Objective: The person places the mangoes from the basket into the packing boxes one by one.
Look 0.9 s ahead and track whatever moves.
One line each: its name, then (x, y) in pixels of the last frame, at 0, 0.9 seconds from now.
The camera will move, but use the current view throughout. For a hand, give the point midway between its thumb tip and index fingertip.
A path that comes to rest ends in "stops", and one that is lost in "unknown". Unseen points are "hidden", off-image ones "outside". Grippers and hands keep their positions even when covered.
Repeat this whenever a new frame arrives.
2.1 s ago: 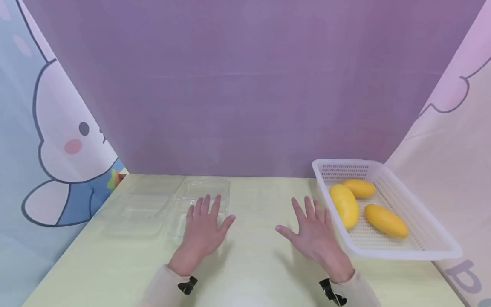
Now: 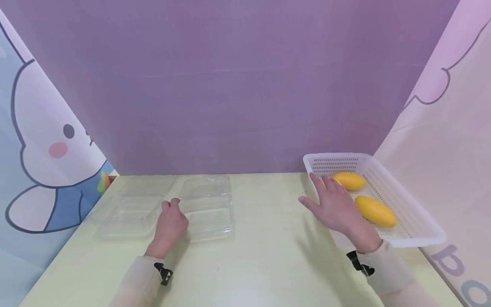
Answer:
clear plastic clamshell box: (208, 207) (220, 210)
left hand: (176, 209) (190, 208)
right hand: (305, 186) (319, 180)

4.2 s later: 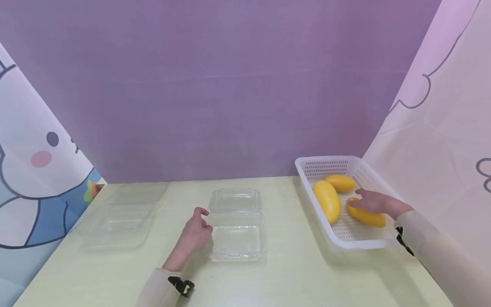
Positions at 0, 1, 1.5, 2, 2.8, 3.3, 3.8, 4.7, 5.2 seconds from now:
yellow mango: (366, 213) (361, 219) (362, 220) (362, 216) (359, 207) (358, 201) (357, 196) (352, 195) (345, 194)
right hand: (352, 197) (351, 214) (351, 218) (351, 215) (348, 207) (347, 200) (349, 194) (345, 192) (337, 190)

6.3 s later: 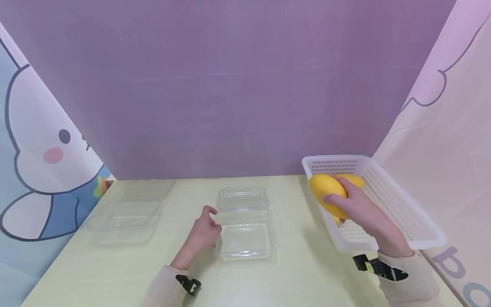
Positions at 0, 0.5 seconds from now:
yellow mango: (331, 196) (319, 198)
right hand: (322, 191) (311, 191)

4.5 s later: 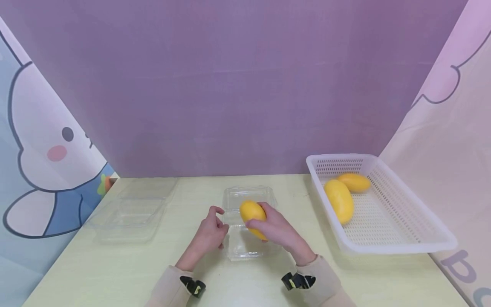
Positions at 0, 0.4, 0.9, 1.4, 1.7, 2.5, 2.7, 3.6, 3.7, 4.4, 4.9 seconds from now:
yellow mango: (255, 220) (252, 225) (248, 229) (247, 233) (245, 234) stops
right hand: (247, 217) (245, 222) (244, 230) (243, 234) (242, 230) (239, 231) (238, 231) (239, 229) (239, 229) (253, 223) (263, 218)

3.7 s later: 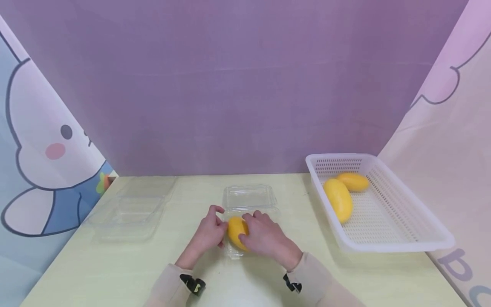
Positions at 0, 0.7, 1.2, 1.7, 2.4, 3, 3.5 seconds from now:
right hand: (239, 227) (253, 222) (263, 217) (274, 202) (292, 184) (307, 172) (320, 167)

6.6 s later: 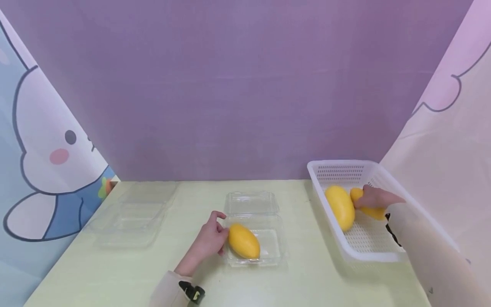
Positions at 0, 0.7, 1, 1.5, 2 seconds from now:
yellow mango: hidden hidden (366, 192) (364, 186) (362, 181)

